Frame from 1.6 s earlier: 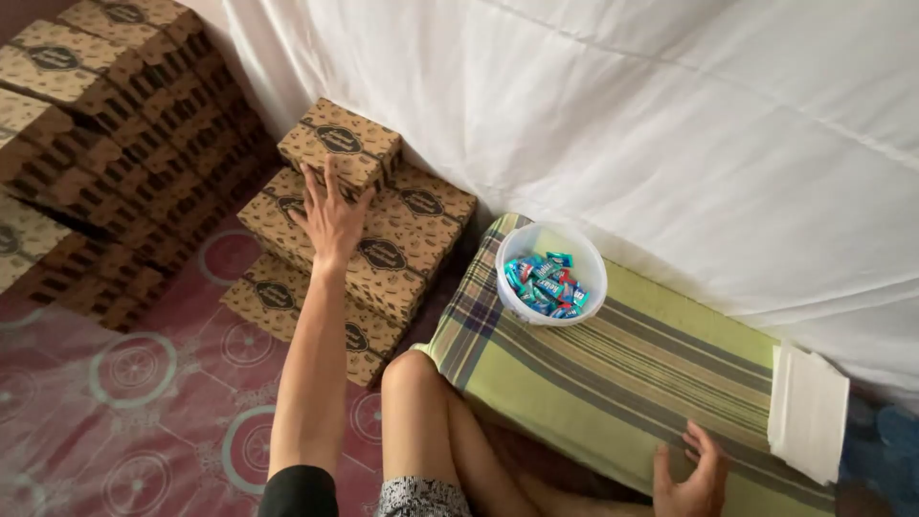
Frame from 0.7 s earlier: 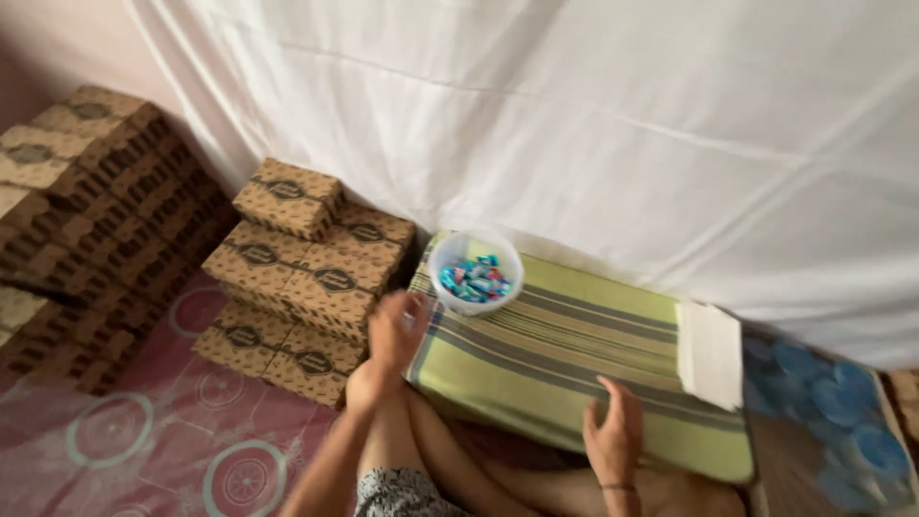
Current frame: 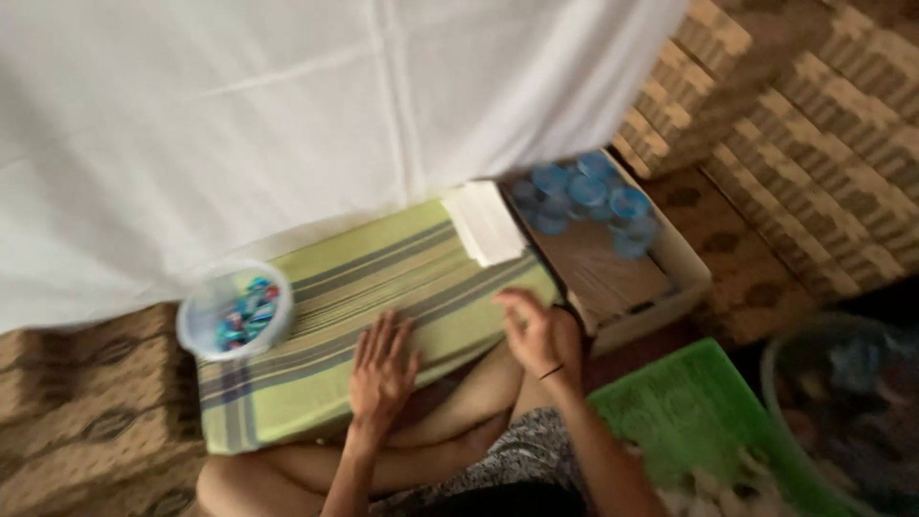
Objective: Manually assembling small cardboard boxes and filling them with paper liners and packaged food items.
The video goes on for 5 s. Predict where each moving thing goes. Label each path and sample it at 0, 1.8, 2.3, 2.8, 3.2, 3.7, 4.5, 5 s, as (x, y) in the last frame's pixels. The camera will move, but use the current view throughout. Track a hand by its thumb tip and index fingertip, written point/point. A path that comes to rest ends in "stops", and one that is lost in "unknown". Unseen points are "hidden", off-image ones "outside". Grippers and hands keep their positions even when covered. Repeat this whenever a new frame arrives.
patterned brown cardboard box: (747, 32) (761, 19) (747, 43) (601, 172) (396, 315) (374, 336) (376, 326) (370, 318)
right hand: (506, 319)/(496, 301) (722, 73)/(759, 39) (725, 105)/(757, 64) (595, 243)/(622, 215) (438, 374)/(435, 337) (432, 359)/(441, 309) (430, 374)/(425, 334) (420, 330)/(412, 309)

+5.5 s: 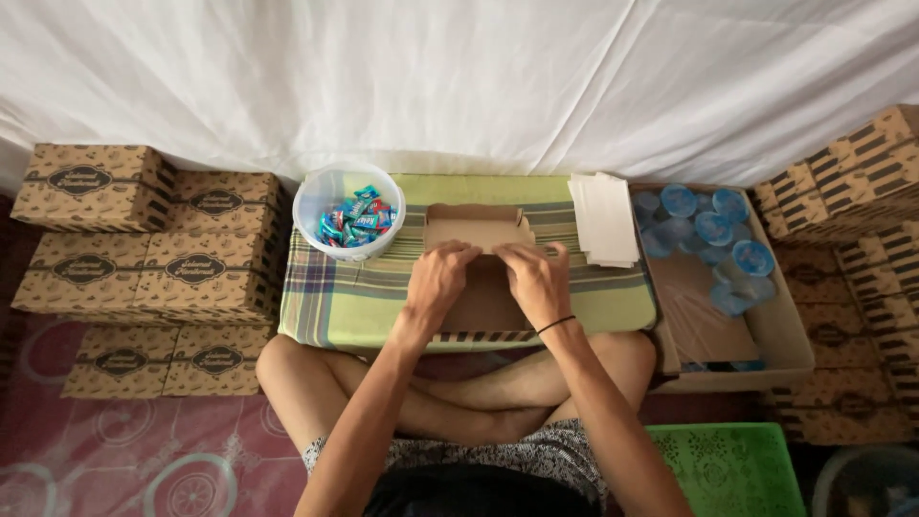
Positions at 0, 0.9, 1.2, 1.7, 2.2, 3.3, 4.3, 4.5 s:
patterned brown cardboard box: (481, 276) (483, 275) (483, 275) (485, 279) (484, 283) (488, 285) (503, 284) (492, 275)
left hand: (465, 253)/(482, 252) (455, 264)/(459, 254) (452, 359)/(440, 291) (440, 349)/(430, 289) (460, 351)/(435, 291) (468, 258)/(477, 258) (454, 347)/(442, 282) (456, 345)/(444, 278)
right hand: (509, 263)/(493, 248) (528, 253)/(514, 241) (529, 317)/(551, 284) (533, 304)/(541, 283) (524, 304)/(546, 271) (512, 262)/(500, 249) (581, 282)/(588, 264) (612, 247)/(616, 240)

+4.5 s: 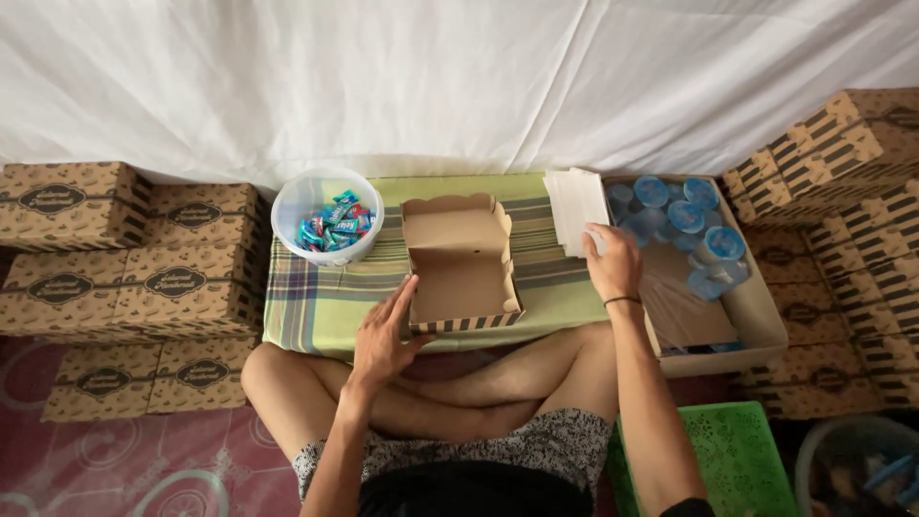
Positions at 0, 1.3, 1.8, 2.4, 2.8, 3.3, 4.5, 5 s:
white paper liner sheet: (579, 211) (497, 314) (488, 351) (488, 330) (479, 333) (493, 326) (481, 337) (469, 338)
left hand: (434, 341)/(417, 275) (463, 349)/(433, 265) (461, 340)/(452, 319) (438, 349)/(425, 331) (421, 338)/(416, 330) (415, 339)/(459, 308) (461, 355)/(447, 330) (443, 336)/(428, 332)
right hand: (582, 236)/(585, 229) (561, 307)/(536, 309) (575, 311)/(561, 307) (540, 303)/(552, 295) (529, 316)/(538, 306) (534, 328)/(532, 318) (531, 336)/(527, 320) (527, 354)/(532, 328)

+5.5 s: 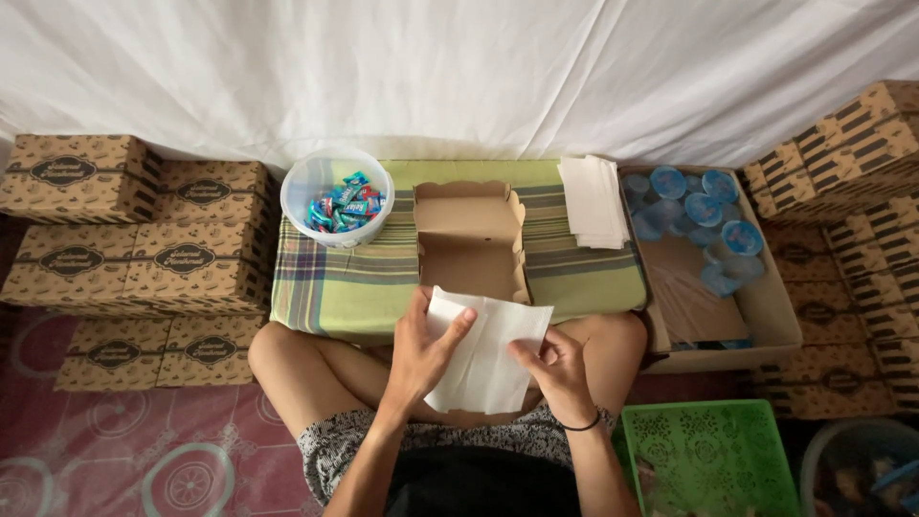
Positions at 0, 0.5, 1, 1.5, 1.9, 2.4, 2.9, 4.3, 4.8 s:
white paper liner sheet: (484, 352) (486, 349) (480, 348) (470, 351) (477, 354) (468, 357) (491, 335) (473, 295) (473, 294)
left hand: (474, 315)/(450, 304) (453, 324)/(452, 303) (475, 345)/(458, 316) (476, 345)/(466, 318) (466, 323)/(460, 311) (481, 322)/(476, 307) (441, 335)/(439, 332) (433, 267)/(432, 262) (407, 245)/(409, 244)
right hand: (513, 352)/(513, 342) (524, 354)/(524, 346) (504, 351)/(513, 312) (499, 326)/(498, 310) (494, 314)/(494, 297) (482, 310)/(480, 308) (526, 293)/(529, 292) (498, 322)/(512, 278) (521, 321)/(530, 285)

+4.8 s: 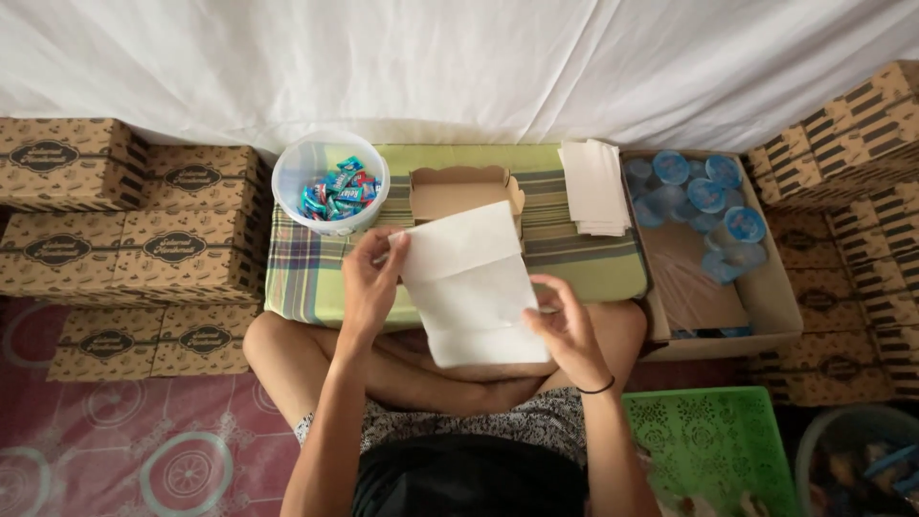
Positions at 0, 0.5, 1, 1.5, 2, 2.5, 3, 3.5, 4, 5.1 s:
white paper liner sheet: (472, 286) (480, 324) (473, 308) (500, 325) (465, 307) (462, 299) (476, 323) (491, 370) (498, 366) (490, 332)
left hand: (405, 236)/(407, 235) (439, 303)/(401, 268) (457, 316)/(421, 282) (450, 309)/(413, 274) (427, 294)/(391, 282) (423, 306)/(391, 309) (433, 353)/(394, 322) (474, 347)/(475, 321) (460, 342)/(458, 297) (465, 315)/(460, 309)
right hand: (522, 313)/(531, 276) (543, 303)/(533, 292) (512, 346)/(521, 287) (508, 337)/(524, 283) (510, 315)/(508, 296) (479, 334)/(505, 288) (511, 328)/(516, 276) (520, 366)/(487, 303) (526, 324)/(526, 308) (533, 310)/(537, 304)

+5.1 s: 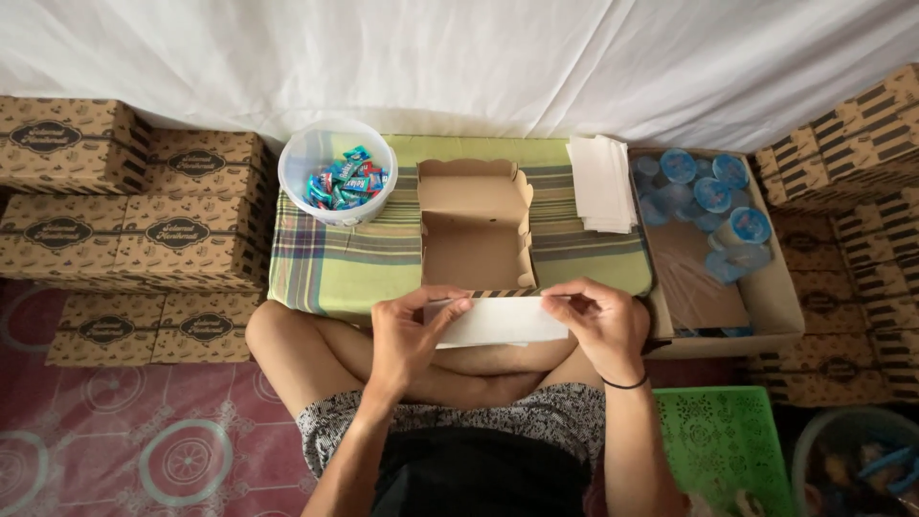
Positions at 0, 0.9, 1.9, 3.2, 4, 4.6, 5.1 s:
white paper liner sheet: (497, 322) (454, 295) (469, 293) (479, 241) (483, 241) (483, 248) (482, 249)
left hand: (473, 305)/(468, 298) (391, 233)/(382, 229) (426, 268)/(410, 261) (459, 206)/(460, 205) (464, 228)/(470, 227) (466, 277)/(473, 252) (462, 268)/(462, 256)
right hand: (541, 301)/(545, 295) (501, 337)/(519, 265) (507, 301)/(511, 285) (512, 254)/(514, 245) (500, 275)/(511, 285) (500, 268)/(505, 258) (518, 268)/(521, 261)

